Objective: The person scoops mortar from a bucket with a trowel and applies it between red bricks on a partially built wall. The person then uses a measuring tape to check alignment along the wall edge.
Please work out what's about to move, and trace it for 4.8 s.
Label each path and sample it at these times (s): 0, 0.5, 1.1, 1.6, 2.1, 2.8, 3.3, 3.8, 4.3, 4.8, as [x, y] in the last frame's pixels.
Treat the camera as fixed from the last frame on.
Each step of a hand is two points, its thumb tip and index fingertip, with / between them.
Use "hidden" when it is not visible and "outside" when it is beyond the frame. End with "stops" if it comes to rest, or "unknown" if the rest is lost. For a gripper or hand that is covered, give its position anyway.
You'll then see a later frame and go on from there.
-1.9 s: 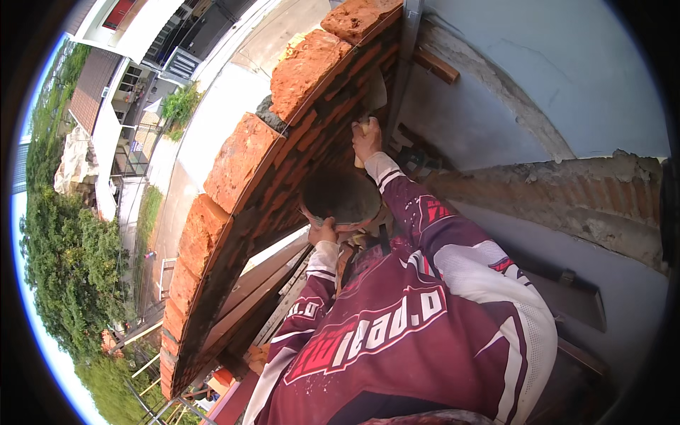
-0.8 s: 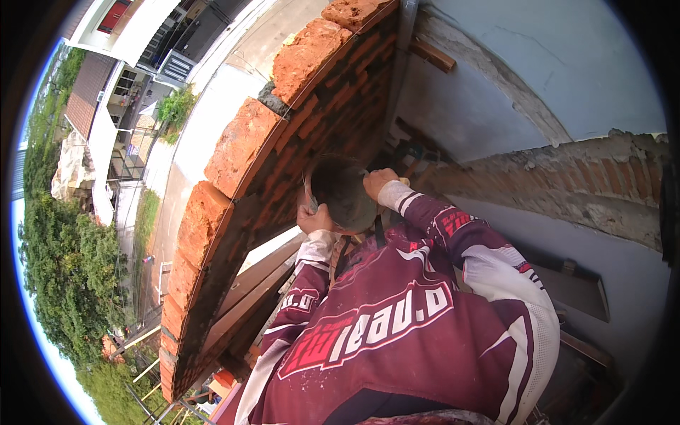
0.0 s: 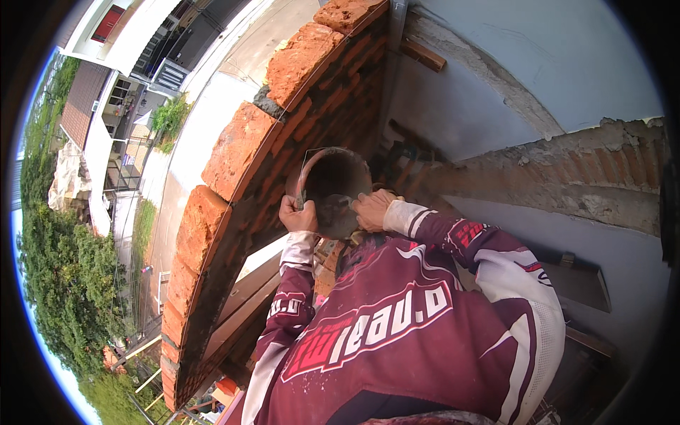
round pink mortar bucket: [331, 191] [344, 184] [344, 177] [345, 174] [350, 172] [331, 198] [300, 254] [288, 276] [288, 288] [287, 264]
wooden-handled steel trowel: [351, 205] [351, 207] [356, 198] [363, 203] [392, 161] [399, 158] [356, 101] [378, 105] [357, 105] [345, 123]
left hand: [305, 199]/[297, 208] [313, 184]/[304, 191] [311, 181]/[301, 189] [320, 175]/[310, 183] [325, 175]/[315, 183] [318, 220]/[311, 223] [293, 279]/[294, 281] [286, 292]/[290, 294] [288, 291]/[292, 293] [288, 284]/[291, 287]
right hand: [364, 218]/[366, 210] [363, 219]/[366, 215] [371, 211]/[374, 207] [372, 211]/[382, 214] [402, 184]/[404, 179] [404, 166]/[394, 167] [342, 102]/[360, 98] [371, 107]/[372, 111] [359, 96]/[352, 102] [346, 119]/[341, 124]

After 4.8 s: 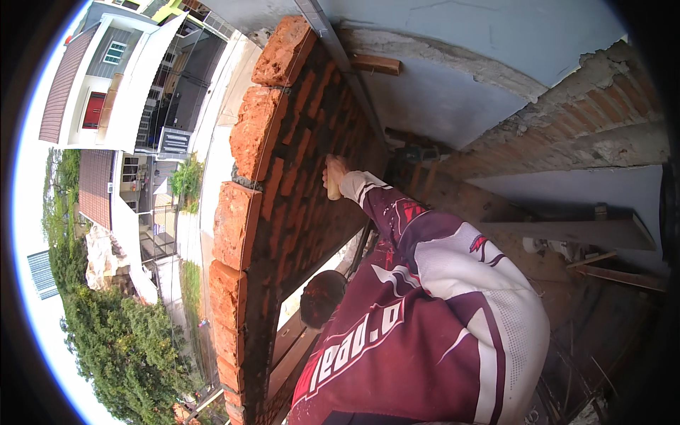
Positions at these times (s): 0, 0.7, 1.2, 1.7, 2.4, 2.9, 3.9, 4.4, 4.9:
round pink mortar bucket: [323, 297] [331, 315] [327, 303] [324, 288] [332, 282] [320, 284] [313, 286] [332, 257] [355, 235]
wooden-handled steel trowel: [330, 158] [352, 131] [325, 154] [326, 151] [325, 250] [338, 260] [342, 256] [348, 222] [342, 173]
left hand: [328, 316]/[332, 318] [330, 317]/[334, 319] [330, 313]/[334, 315] [332, 308]/[335, 311] [326, 304]/[326, 309] [319, 308]/[320, 316] [315, 303]/[317, 312] [331, 284]/[330, 290] [352, 264]/[350, 270]
right hand: [329, 154]/[328, 160] [347, 129]/[346, 136] [317, 158]/[322, 156] [318, 158]/[323, 157] [344, 253]/[340, 248] [352, 253]/[339, 253] [349, 251]/[349, 242] [362, 216]/[359, 206] [353, 150]/[349, 138]

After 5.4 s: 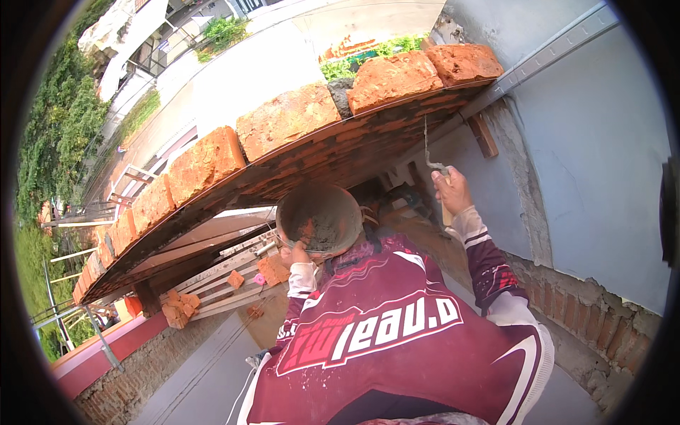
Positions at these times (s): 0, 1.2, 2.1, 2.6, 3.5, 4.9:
round pink mortar bucket: [319, 220] [259, 257] [261, 258] [272, 258] [285, 239] [273, 249]
wooden-handled steel trowel: [431, 163] [332, 159] [338, 196] [328, 161] [370, 158] [293, 205]
left hand: [299, 241]/[296, 243] [250, 276]/[252, 280] [256, 275]/[259, 280] [262, 276]/[264, 286] [273, 266]/[271, 272] [266, 268]/[263, 281]
right hand: [433, 170]/[437, 178] [320, 171]/[327, 172] [340, 208]/[348, 204] [342, 162]/[340, 153] [388, 158]/[392, 156] [311, 214]/[311, 206]

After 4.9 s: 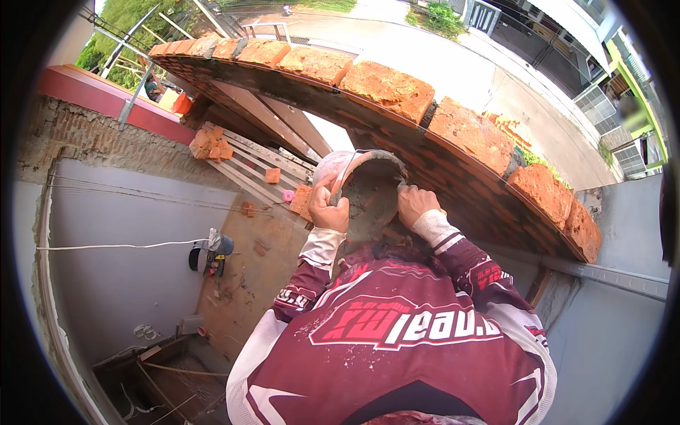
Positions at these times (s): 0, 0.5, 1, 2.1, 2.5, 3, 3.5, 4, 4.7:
round pink mortar bucket: [361, 191] [358, 191] [359, 191] [339, 178] [333, 168] [315, 172] [302, 181] stops
wooden-handled steel trowel: [399, 184] [392, 186] [388, 196] [380, 180] [340, 197] [319, 114] [326, 89] [317, 80] [333, 86]
left hand: [339, 197]/[328, 201] [330, 199]/[324, 198] [325, 196]/[315, 199] [316, 179]/[304, 183] [307, 166]/[295, 169] [286, 172]/[283, 167] [275, 186]/[267, 191] stops
right hand: [403, 202]/[409, 198] [402, 207]/[404, 201] [400, 210]/[403, 204] [389, 198]/[395, 198] [346, 203]/[355, 204] [334, 129]/[335, 143] [346, 100]/[326, 105] [332, 87]/[317, 91] [347, 96]/[331, 96]

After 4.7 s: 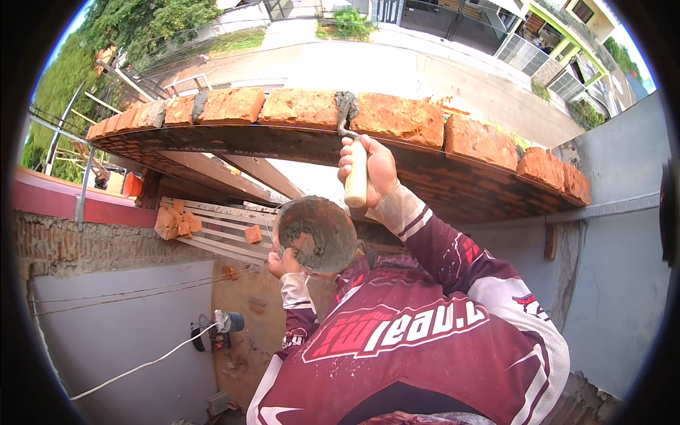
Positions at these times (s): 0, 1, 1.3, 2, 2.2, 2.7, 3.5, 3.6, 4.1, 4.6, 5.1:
round pink mortar bucket: [316, 235] [320, 229] [318, 231] [319, 216] [329, 212] [333, 211] [348, 213] [347, 210] [360, 216] [349, 224] [350, 220]
wooden-handled steel trowel: [344, 129] [346, 130] [383, 113] [375, 184] [363, 191] [353, 211] [373, 211] [376, 205] [374, 236] [486, 165] [475, 159]
left hand: [288, 249]/[281, 257] [292, 242]/[288, 249] [293, 244]/[289, 248] [293, 230]/[289, 236] [304, 224]/[296, 234] [298, 228]/[293, 233] [318, 227]/[313, 231] [324, 225]/[317, 230] [326, 228]/[322, 226] [316, 235]/[310, 233] [317, 228]/[311, 230]
right hand: [363, 137]/[347, 141] [367, 130]/[351, 139] [384, 116]/[401, 135] [399, 207]/[404, 191] [372, 211]/[374, 207] [381, 224]/[379, 216] [397, 223]/[395, 216] [400, 219]/[399, 212] [388, 237]/[399, 247] [494, 203]/[485, 188] [474, 181]/[475, 185]

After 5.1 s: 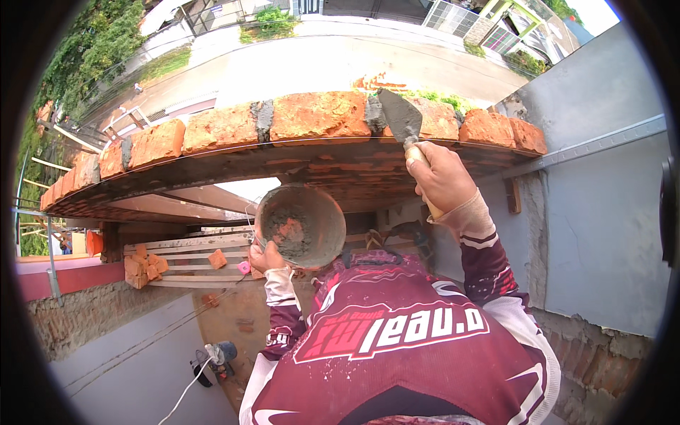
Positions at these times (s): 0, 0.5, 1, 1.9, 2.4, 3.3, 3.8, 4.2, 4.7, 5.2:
round pink mortar bucket: [300, 226] [296, 227] [300, 227] [304, 213] [300, 216] [285, 221] [274, 223] [286, 228] [284, 218] [284, 223]
wooden-handled steel trowel: [409, 139] [414, 134] [409, 140] [314, 204] [306, 209] [304, 203] [294, 204] [301, 242] [319, 237] [304, 203]
left hand: [270, 243]/[265, 247] [266, 243]/[261, 241] [269, 242]/[264, 251] [268, 233]/[264, 230] [262, 230]/[255, 239] [270, 231]/[265, 237] [250, 248]/[246, 258] [254, 249]/[248, 260] [259, 240]/[255, 250] [260, 246]/[257, 252]
right hand: [413, 162]/[415, 166] [417, 152]/[417, 167] [431, 147]/[419, 153] [336, 222]/[336, 211] [330, 223]/[333, 218] [321, 222]/[323, 216] [321, 217]/[316, 208] [315, 244]/[322, 247] [332, 240]/[344, 245] [327, 221]/[323, 209]

